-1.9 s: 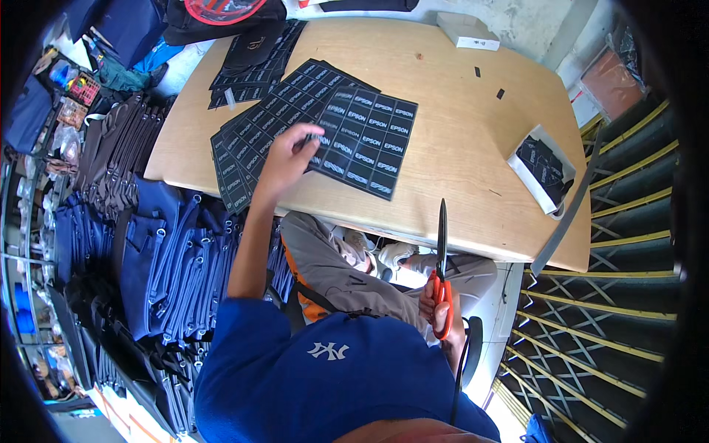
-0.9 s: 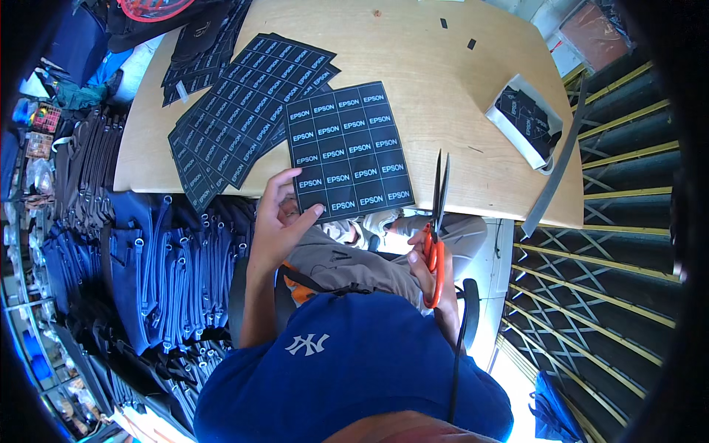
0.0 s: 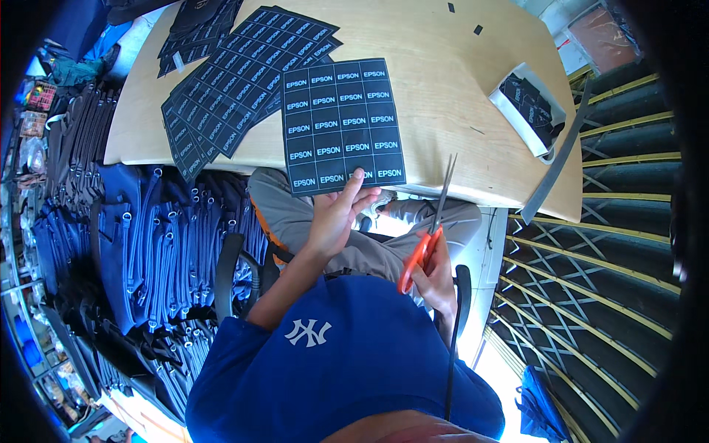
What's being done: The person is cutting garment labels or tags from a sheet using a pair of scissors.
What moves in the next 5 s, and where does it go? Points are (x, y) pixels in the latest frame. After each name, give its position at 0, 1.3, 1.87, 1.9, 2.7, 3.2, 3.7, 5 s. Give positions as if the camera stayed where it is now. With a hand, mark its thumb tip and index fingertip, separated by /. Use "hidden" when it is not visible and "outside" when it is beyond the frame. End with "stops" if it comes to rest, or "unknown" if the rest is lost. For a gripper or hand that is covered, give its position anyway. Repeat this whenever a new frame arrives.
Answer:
orange-handled scissors: (432, 233) (399, 283) (394, 261) (394, 261) (391, 261) stops
black EPSON label sheet: (341, 126) (342, 145) (348, 150) stops
left hand: (359, 174)/(364, 170) (371, 196)/(368, 187) (377, 205)/(377, 200) (377, 206)/(377, 199) (379, 208)/(377, 202) (379, 207)/(377, 203) (374, 195)/(375, 194) (373, 194)/(374, 191)
right hand: (407, 259)/(419, 235) (390, 309)/(384, 298) (387, 278)/(376, 280) (387, 277)/(376, 280) (386, 272)/(376, 283) (384, 273)/(379, 290) stops

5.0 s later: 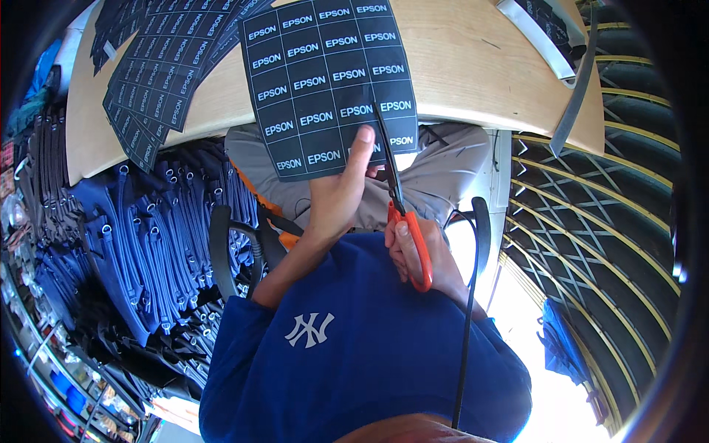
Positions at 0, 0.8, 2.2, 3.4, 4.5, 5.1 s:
orange-handled scissors: (399, 205) (396, 204) (401, 203) (405, 213) (417, 213) (417, 210)
black EPSON label sheet: (329, 89) (338, 94) (344, 105) (335, 113) (349, 132) (350, 130)
left hand: (367, 133)/(368, 128) (371, 142)/(370, 136) (378, 158)/(376, 151) (327, 136)/(318, 114) (345, 140)/(330, 121) (348, 143)/(340, 129)
right hand: (394, 223)/(392, 247) (396, 220)/(381, 244) (398, 218)/(390, 245) (401, 234)/(406, 254) (424, 254)/(405, 243) (434, 258)/(404, 244)

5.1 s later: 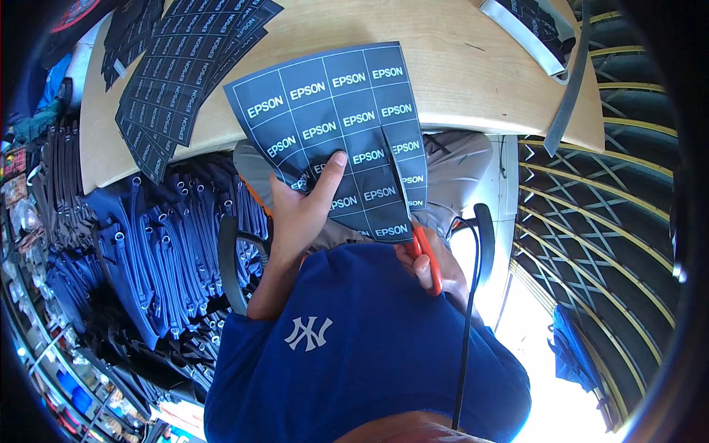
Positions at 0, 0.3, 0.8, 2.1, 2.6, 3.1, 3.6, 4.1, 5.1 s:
black EPSON label sheet: (341, 142) (343, 145) (343, 145) (354, 155) (353, 156) (352, 159) (352, 162) (354, 164) (358, 173)
left hand: (339, 154)/(333, 141) (344, 157)/(337, 144) (344, 157)/(336, 140) (354, 166)/(347, 146) (356, 168)/(350, 148) unknown
right hand: (425, 263)/(402, 251) (426, 261)/(402, 253) (410, 237)/(396, 256) (422, 257)/(406, 246) (404, 236)/(395, 246) (398, 237)/(399, 250) (417, 250)/(404, 239) (410, 229)/(406, 247) (421, 242)/(407, 241)

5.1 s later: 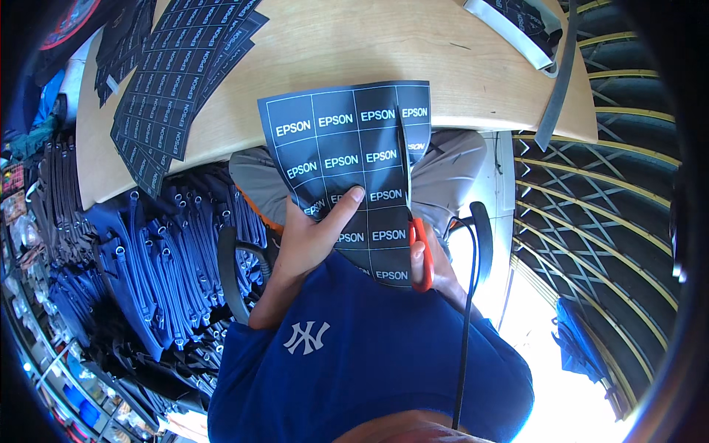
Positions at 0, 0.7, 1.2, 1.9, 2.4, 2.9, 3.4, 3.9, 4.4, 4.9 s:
orange-handled scissors: (411, 213) (411, 211) (417, 204) (416, 202) (416, 189) (411, 117) (383, 47) (370, 41) (371, 38) (362, 39)
black EPSON label sheet: (350, 179) (345, 179) (353, 188) (351, 186) (346, 176) (315, 101) (298, 34) (292, 31) (291, 32) (287, 35)
narrow EPSON label strip: hidden hidden hidden hidden hidden (414, 33) outside outside outside outside
left hand: (359, 189)/(353, 169) (356, 187)/(350, 167) (363, 198)/(361, 181) (362, 198)/(361, 182) (358, 185)/(354, 167) (329, 110)/(328, 103) (306, 39)/(303, 33) (302, 33)/(297, 25) (300, 35)/(296, 25) (294, 39)/(287, 26)
right hand: (416, 245)/(403, 244) (406, 221)/(403, 244) (415, 232)/(402, 242) (413, 211)/(399, 239) (411, 199)/(403, 234) (411, 129)/(408, 190) (381, 44)/(382, 118) (377, 40)/(366, 103) (391, 38)/(370, 99) (378, 35)/(365, 100)

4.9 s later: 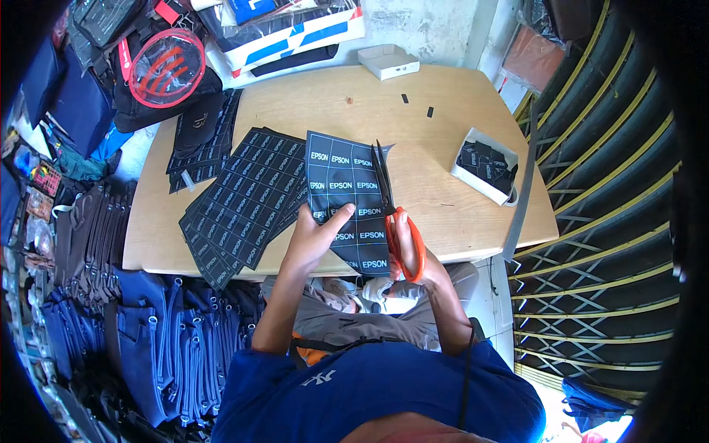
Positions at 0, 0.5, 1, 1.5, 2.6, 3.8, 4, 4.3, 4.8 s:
orange-handled scissors: (390, 210) (390, 215) (390, 204) (391, 199) (427, 212) (443, 330) (443, 344) (434, 330) (432, 326)
black EPSON label sheet: (345, 200) (339, 198) (343, 204) (346, 206) (371, 227) (393, 238) stops
narrow EPSON label strip: (387, 152) (381, 144) (389, 149) hidden (358, 179) stops
left hand: (350, 206)/(343, 193) (345, 206)/(337, 188) (350, 214)/(340, 192) (351, 214)/(340, 197) (373, 246)/(371, 235) (405, 277)/(399, 272) (409, 281)/(404, 275) (415, 287)/(408, 277) (413, 289)/(409, 277)
right hand: (399, 210)/(389, 248) (401, 216)/(390, 258) (399, 204)/(388, 244) (398, 199)/(390, 236) (398, 236)/(406, 237) (442, 351)/(432, 348) (442, 360)/(432, 360) (437, 351)/(423, 353) (435, 344)/(420, 348)

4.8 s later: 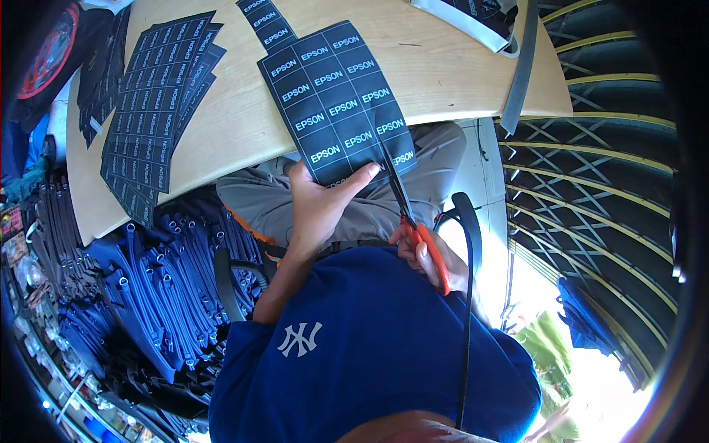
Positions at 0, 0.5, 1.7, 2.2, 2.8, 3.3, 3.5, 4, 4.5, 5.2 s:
black EPSON label sheet: (337, 106) (335, 108) (333, 108) (336, 112) (335, 112) (333, 116) (341, 120) stops
left hand: (372, 169)/(364, 153) (370, 169)/(360, 153) (353, 152)/(352, 145) (359, 156)/(356, 150) (358, 159)/(357, 157) (347, 153)/(349, 149) (353, 160)/(354, 155) (353, 161)/(354, 156) unknown
right hand: (411, 245)/(395, 245) (411, 242)/(393, 246) (401, 241)/(404, 259) (405, 248)/(394, 252) (396, 232)/(395, 257) (395, 243)/(393, 258) (398, 248)/(390, 256) (406, 249)/(388, 254) (412, 248)/(386, 252) (394, 226)/(393, 254)

